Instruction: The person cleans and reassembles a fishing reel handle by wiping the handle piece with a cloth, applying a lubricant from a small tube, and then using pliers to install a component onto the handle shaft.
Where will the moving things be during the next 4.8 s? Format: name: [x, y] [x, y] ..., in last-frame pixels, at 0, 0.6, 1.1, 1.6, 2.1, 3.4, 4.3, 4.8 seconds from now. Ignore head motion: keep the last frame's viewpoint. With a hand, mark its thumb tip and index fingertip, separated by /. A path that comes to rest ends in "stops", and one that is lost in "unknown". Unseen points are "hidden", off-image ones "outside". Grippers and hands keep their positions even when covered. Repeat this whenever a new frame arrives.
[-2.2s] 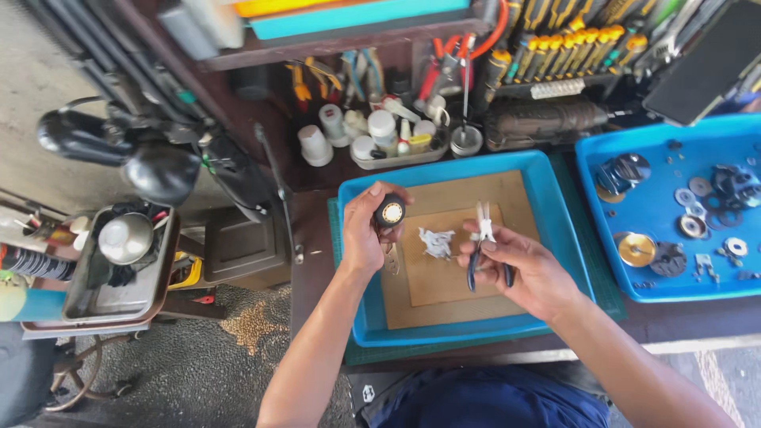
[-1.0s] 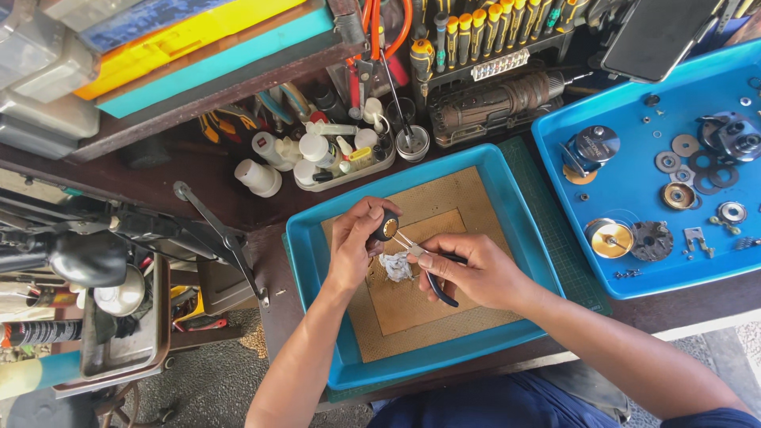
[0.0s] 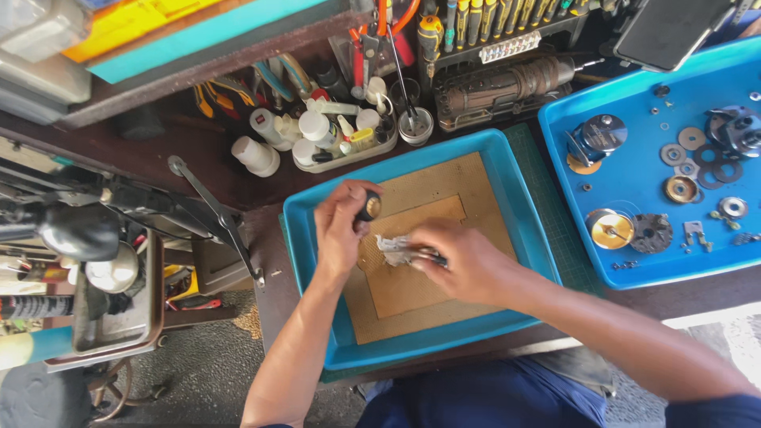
reel handle with black knob and gold arm: [369, 207] [363, 211] [367, 213] [368, 214] [369, 215] [430, 195] [426, 194] [420, 196]
needle-nose pliers with dark handles: [422, 253] [463, 254] [522, 154] [524, 144] [501, 225] [506, 183] [462, 231] [454, 228]
crumpled white cloth: [394, 250] [468, 227] [522, 157] [521, 163] [529, 153] stops
left hand: [359, 193]/[380, 190] [356, 197]/[375, 194] [360, 197]/[378, 194] [360, 199]/[378, 199] [362, 197]/[380, 196] [421, 179]/[444, 166] [413, 181]/[437, 173] [406, 182]/[432, 174]
right hand: [414, 257]/[405, 248] [470, 250]/[460, 243] [522, 167]/[533, 158] [528, 144]/[522, 145] [496, 237]/[517, 241] [508, 176]/[502, 162] [454, 232]/[454, 255] [445, 231]/[446, 252]

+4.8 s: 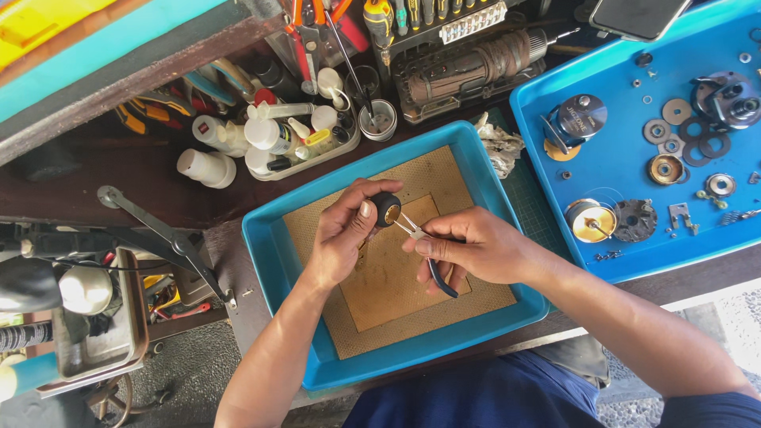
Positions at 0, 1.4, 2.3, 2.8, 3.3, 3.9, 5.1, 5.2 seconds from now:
reel handle with black knob and gold arm: [385, 210] [401, 221] [405, 226] [404, 226] [407, 228] [404, 223] [393, 239] [392, 240]
needle-nose pliers with dark handles: [426, 243] [438, 250] [439, 251] [439, 249] [440, 250] [432, 244] [440, 252] [439, 253]
left hand: [367, 199]/[397, 183] [401, 228]/[421, 206] [406, 227]/[420, 219] [406, 228]/[419, 218] [411, 233]/[421, 223] [408, 228]/[418, 216] [406, 267]/[405, 220] [402, 268]/[402, 223]
right hand: [416, 247]/[420, 269] [426, 252]/[439, 274] [435, 255]/[442, 271] [438, 250]/[450, 268] [444, 250]/[457, 266] [444, 250]/[457, 258] [435, 261]/[449, 281] [433, 263]/[449, 281]

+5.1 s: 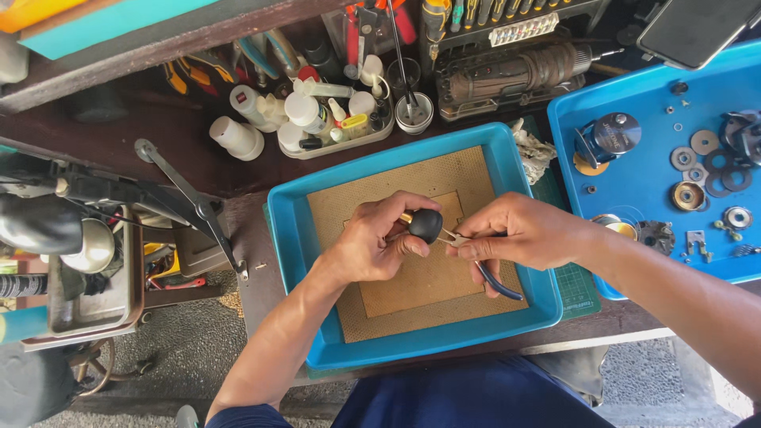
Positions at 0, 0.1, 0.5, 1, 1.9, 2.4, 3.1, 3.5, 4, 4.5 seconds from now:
reel handle with black knob and gold arm: [423, 225] [422, 226] [423, 224] [424, 219] [406, 214] [406, 213] [401, 219] [407, 210] [384, 215] [382, 220]
needle-nose pliers with dark handles: [465, 245] [464, 246] [464, 243] [466, 239] [451, 237] [443, 232] [440, 241] [446, 235] [424, 241] [426, 245]
left hand: [433, 253]/[437, 208] [429, 253]/[434, 211] [433, 248]/[436, 207] [433, 239]/[438, 201] [387, 197]/[395, 215] [390, 191]/[398, 216] [383, 198]/[391, 220] [383, 193]/[404, 202] [407, 207]/[408, 219] [404, 207]/[407, 224]
right hand: [459, 253]/[470, 274] [457, 255]/[470, 273] [460, 252]/[471, 274] [462, 244]/[465, 266] [442, 246]/[451, 266] [447, 235]/[463, 253] [434, 250]/[442, 270] [441, 243]/[443, 260] [434, 244]/[448, 263] [436, 245]/[449, 270]

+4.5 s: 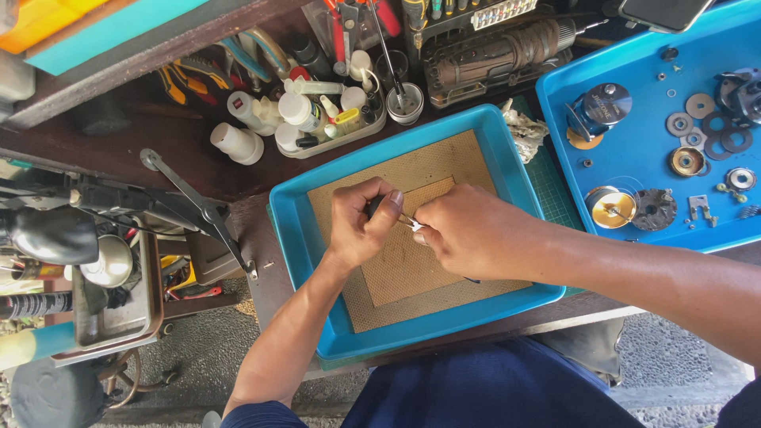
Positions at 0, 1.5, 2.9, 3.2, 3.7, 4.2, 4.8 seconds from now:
reel handle with black knob and gold arm: [376, 207] [364, 217] [382, 212] [382, 210] [386, 204] stops
needle-nose pliers with dark handles: [419, 227] [417, 259] [412, 232] [406, 226] stops
left hand: [396, 193]/[400, 209] [386, 201]/[392, 215] [384, 187]/[396, 207] [383, 182]/[392, 209] stops
right hand: [429, 227]/[444, 250] [414, 248]/[404, 264] [419, 239]/[401, 229] [416, 230]/[399, 220] [425, 228]/[403, 213] [431, 228]/[404, 215] [437, 234]/[405, 211]

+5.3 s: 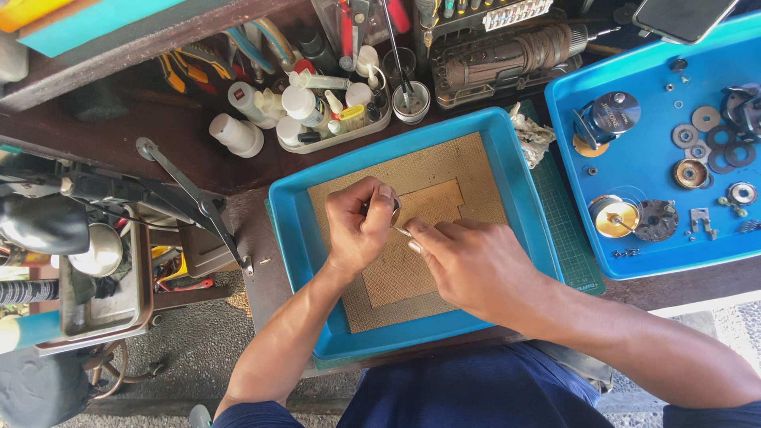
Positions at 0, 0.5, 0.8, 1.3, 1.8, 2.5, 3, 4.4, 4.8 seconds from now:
reel handle with black knob and gold arm: [392, 210] [378, 208] [376, 205] [373, 204] [392, 202] [370, 228] [367, 239] [375, 226] [373, 222]
needle-nose pliers with dark handles: [411, 235] [423, 234] [417, 229] [407, 228] [426, 218] [418, 233] [414, 243] [400, 240] [397, 234]
left hand: [386, 186]/[395, 217] [390, 187]/[394, 218] [390, 185]/[388, 220] [383, 185]/[385, 221] [379, 200]/[388, 188] [389, 247]/[377, 200] [384, 255]/[377, 211] [383, 239]/[383, 208] [375, 220]/[385, 213]
right hand: [425, 243]/[406, 227] [426, 242]/[409, 232] [429, 241]/[406, 228] [439, 243]/[418, 222] [435, 222]/[425, 221] [417, 243]/[398, 233] [414, 248]/[394, 248] [422, 245]/[404, 234] [415, 238]/[408, 224]

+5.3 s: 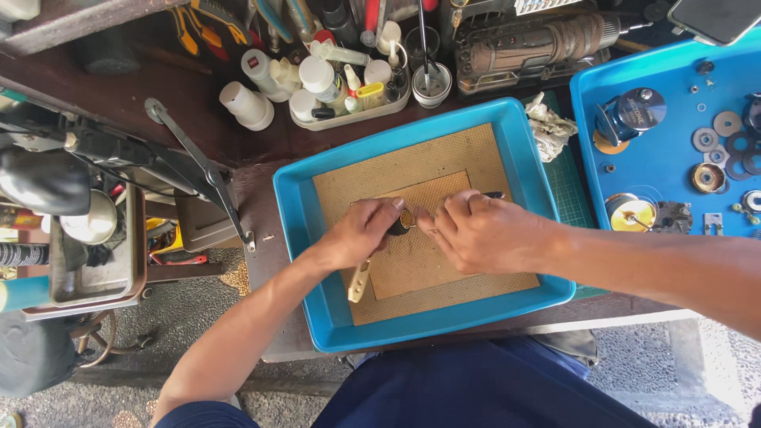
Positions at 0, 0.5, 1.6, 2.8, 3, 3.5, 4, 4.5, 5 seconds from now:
reel handle with black knob and gold arm: [397, 224] [398, 238] [390, 203] [392, 201] [395, 203] [397, 209] [403, 214] [405, 220] [401, 221]
needle-nose pliers with dark handles: [440, 212] [450, 205] [435, 229] [438, 224] [440, 225] [445, 232] [443, 227] [435, 217] [444, 212]
left hand: [397, 202]/[393, 233] [418, 207]/[415, 248] [386, 205]/[407, 178] [392, 208]/[409, 176] [395, 211]/[411, 177] [410, 232]/[415, 185] [417, 232]/[416, 195] [414, 231]/[418, 209] [402, 216]/[422, 206]
right hand: [440, 232]/[440, 210] [448, 233]/[428, 215] [434, 230]/[421, 241] [438, 228]/[417, 233] [440, 228]/[421, 235] [440, 242]/[426, 249] [454, 235]/[434, 222] [461, 230]/[445, 209] [442, 230]/[434, 203]

